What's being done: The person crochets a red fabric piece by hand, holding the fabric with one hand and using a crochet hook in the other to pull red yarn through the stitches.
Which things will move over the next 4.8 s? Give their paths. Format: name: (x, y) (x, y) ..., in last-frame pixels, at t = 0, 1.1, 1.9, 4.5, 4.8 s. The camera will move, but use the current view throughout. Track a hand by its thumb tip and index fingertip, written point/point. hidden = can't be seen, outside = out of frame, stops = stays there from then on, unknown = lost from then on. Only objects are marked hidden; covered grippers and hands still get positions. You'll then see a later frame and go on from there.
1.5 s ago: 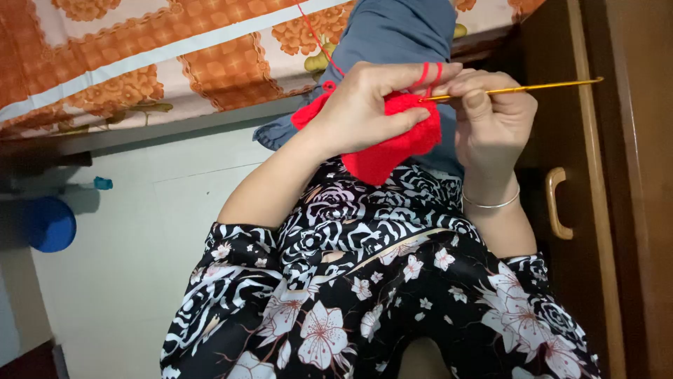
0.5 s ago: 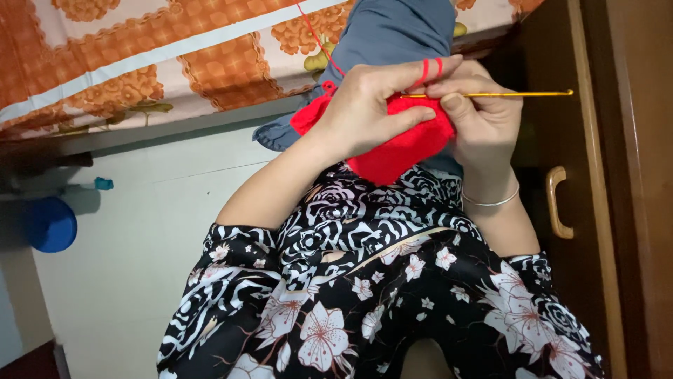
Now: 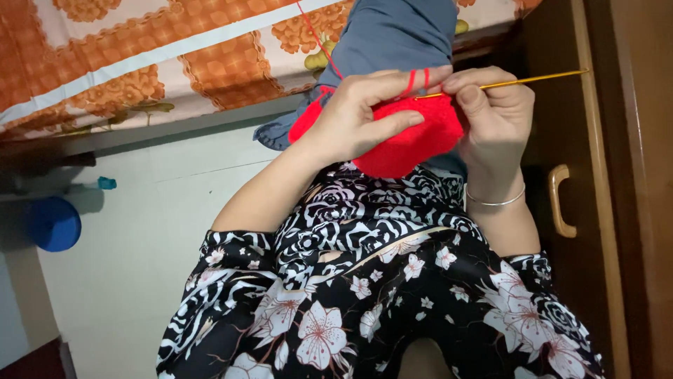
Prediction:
red crocheted fabric piece: (402, 142) (404, 142) (387, 133) (401, 148) (399, 150)
gold crochet hook: (502, 84) (518, 86) (515, 81) (547, 60) (525, 64)
red yarn strand: (324, 52) (329, 56) (369, 69) (351, 74) (323, 78)
left hand: (414, 121)/(437, 75) (414, 122)/(423, 57) (378, 78)/(380, 99) (407, 14)/outside (384, 48)/(446, 11)
right hand: (463, 87)/(453, 86) (475, 88)/(466, 89) (474, 85)/(466, 84) (499, 71)/(488, 70) (478, 76)/(470, 75)

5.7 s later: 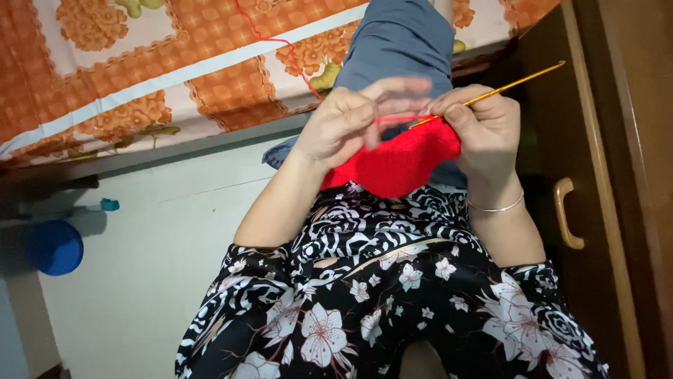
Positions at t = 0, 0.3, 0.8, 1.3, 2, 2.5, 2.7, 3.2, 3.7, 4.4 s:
red crocheted fabric piece: (397, 164) (399, 137) (383, 154) (391, 158) (401, 149) (405, 136) (409, 144) (408, 163) (393, 152) (405, 115)
gold crochet hook: (487, 95) (504, 95) (493, 101) (503, 107) (509, 103) (499, 143) (485, 154) (491, 145) (513, 137) (487, 95)
red yarn strand: (309, 84) (312, 91) (289, 65) (289, 68) (291, 59) (287, 64) (285, 71) (300, 77) (297, 72) (286, 63)
left hand: (372, 107)/(387, 141) (420, 152)/(416, 71) (397, 132)/(423, 72) (404, 127)/(424, 75) (413, 117)/(431, 75) (408, 107)/(428, 73) (418, 110)/(430, 67) (430, 119)/(431, 58) (413, 111)/(422, 63) (429, 105)/(443, 87)
right hand: (446, 105)/(439, 110) (458, 95)/(453, 93) (470, 106)/(452, 110) (470, 113)/(454, 113) (482, 102)/(465, 107) (445, 125)/(440, 114) (442, 123)/(436, 111) (460, 124)/(458, 118) (483, 132)/(472, 118) (470, 87)/(458, 78)

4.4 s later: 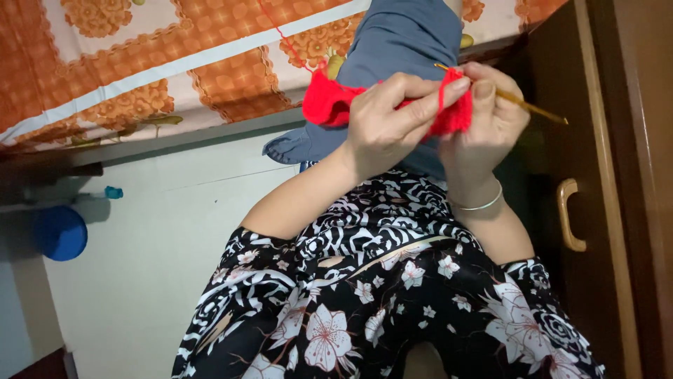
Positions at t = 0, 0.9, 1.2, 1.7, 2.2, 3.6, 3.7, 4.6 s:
red crocheted fabric piece: (415, 112) (409, 147) (393, 153) (389, 149) (420, 134) (399, 157) (399, 155) (411, 158)
gold crochet hook: (502, 94) (535, 119) (540, 128) (530, 87) (503, 102) (530, 102) (532, 109) (504, 150)
red yarn strand: (294, 52) (302, 59) (302, 59) (306, 60) (300, 53) (300, 53) (300, 53) (310, 66)
left hand: (441, 101)/(458, 84) (425, 118)/(448, 74) (417, 129)/(451, 88) (415, 120)/(448, 96) (433, 99)/(459, 65) (412, 124)/(445, 81) (412, 120)/(445, 80) (437, 113)/(453, 66)
right hand: (485, 85)/(471, 74) (489, 114)/(480, 105) (486, 127)/(475, 123) (505, 97)/(490, 99) (455, 97)/(447, 94) (498, 107)/(482, 105) (490, 113)/(476, 108) (470, 135)/(470, 122)

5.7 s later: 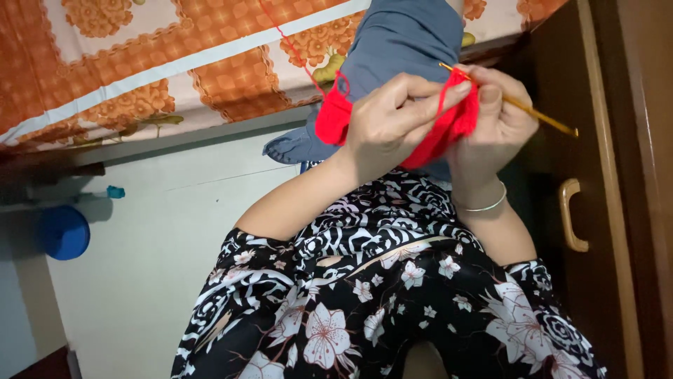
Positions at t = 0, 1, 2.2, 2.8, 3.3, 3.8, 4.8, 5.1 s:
red crocheted fabric piece: (431, 137) (391, 161) (405, 157) (385, 156) (409, 156) (409, 154) (403, 159) (406, 151)
gold crochet hook: (508, 98) (524, 135) (516, 156) (526, 134) (510, 139) (535, 136) (504, 105) (501, 95)
left hand: (439, 107)/(460, 91) (417, 133)/(446, 77) (427, 130)/(456, 74) (401, 124)/(448, 91) (431, 124)/(456, 74) (429, 126)/(455, 73) (429, 118)/(460, 79) (434, 111)/(453, 72)
right hand: (487, 86)/(478, 76) (482, 135)/(467, 124) (471, 130)/(469, 133) (487, 134)/(468, 125) (473, 128)/(468, 118) (503, 130)/(489, 115) (475, 107)/(464, 107) (472, 94)/(459, 95)

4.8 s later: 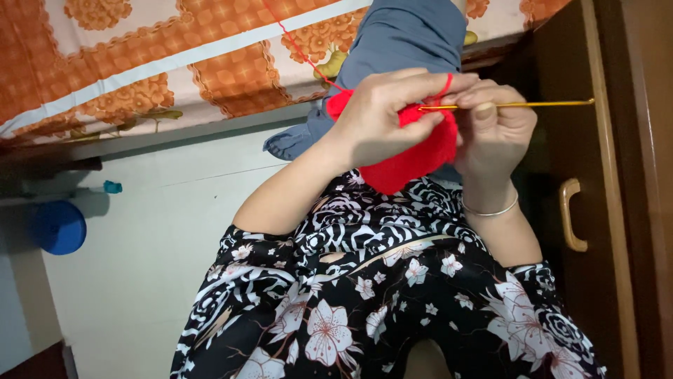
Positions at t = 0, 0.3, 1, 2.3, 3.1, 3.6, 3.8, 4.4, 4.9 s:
red crocheted fabric piece: (405, 158) (408, 149) (413, 123) (410, 144) (425, 131) (413, 129) (415, 125) (414, 122) (406, 122)
gold crochet hook: (507, 104) (504, 94) (500, 50) (515, 100) (547, 74) (533, 88) (531, 83) (519, 75) (514, 77)
red yarn strand: (309, 61) (310, 61) (307, 59) (311, 61) (311, 60) (305, 59) (306, 57) (307, 47) (293, 53)
left hand: (432, 117)/(464, 78) (436, 110)/(456, 71) (416, 77)/(424, 48) (433, 100)/(458, 74) (382, 144)/(434, 64) (397, 134)/(429, 45) (397, 129)/(433, 48) (396, 112)/(419, 31) (354, 111)/(403, 37)
right hand: (478, 106)/(466, 107) (474, 93)/(461, 95) (462, 92)/(462, 79) (445, 100)/(456, 92) (500, 86)/(518, 77) (472, 98)/(492, 89) (473, 96)/(491, 86) stops

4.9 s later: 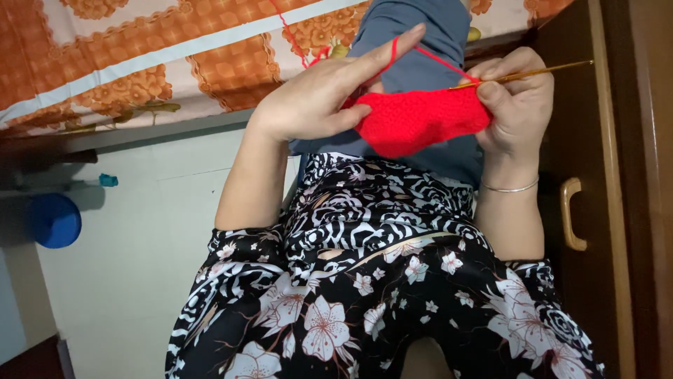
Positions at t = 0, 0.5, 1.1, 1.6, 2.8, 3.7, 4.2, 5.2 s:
red crocheted fabric piece: (410, 119) (384, 100) (379, 101) (395, 117) (406, 95) (403, 103) (408, 107) (400, 112)
gold crochet hook: (520, 75) (476, 61) (467, 59) (512, 69) (486, 36) (515, 65) (517, 62) (533, 60)
red yarn strand: (297, 46) (294, 46) (298, 51) (299, 37) (300, 37) (320, 35) (302, 40) (389, 45)
left hand: (357, 107)/(410, 32) (390, 84)/(397, 12) (373, 74)/(381, 21) (382, 83)/(399, 16) (399, 50)/(398, 20) (442, 44)/(459, 25) (411, 28)/(419, 39) (353, 104)/(408, 12)
right hand: (480, 89)/(495, 79) (442, 64)/(452, 55) (436, 63)/(443, 57) (461, 81)/(480, 71) (458, 90)/(439, 69) (469, 62)/(472, 45) (483, 63)/(487, 52) (515, 60)/(515, 48)

